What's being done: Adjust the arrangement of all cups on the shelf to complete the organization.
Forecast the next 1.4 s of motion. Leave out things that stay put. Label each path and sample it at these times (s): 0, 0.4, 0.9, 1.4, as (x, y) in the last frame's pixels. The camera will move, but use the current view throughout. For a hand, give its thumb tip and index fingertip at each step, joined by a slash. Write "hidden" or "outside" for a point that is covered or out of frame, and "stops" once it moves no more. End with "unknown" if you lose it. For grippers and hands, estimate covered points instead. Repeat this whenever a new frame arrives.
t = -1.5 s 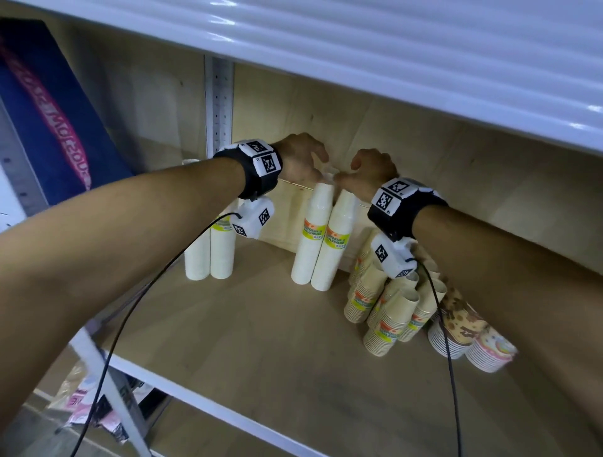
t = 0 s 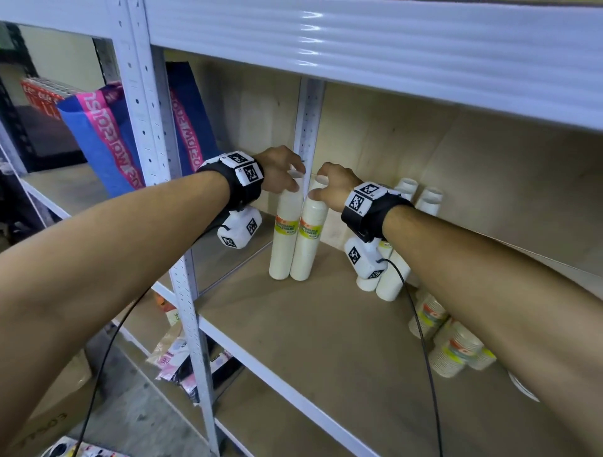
tall sleeve of white paper cups: (285, 231) (328, 250) (379, 257) (378, 255)
tall sleeve of white paper cups: (310, 233) (353, 256) (408, 264) (402, 263)
left hand: (297, 186)/(303, 171) (344, 203)/(352, 191) (398, 211)/(407, 197) (398, 215)/(407, 200)
right hand: (311, 192)/(318, 178) (357, 209)/(368, 194) (421, 220)/(428, 197) (412, 223)/(425, 200)

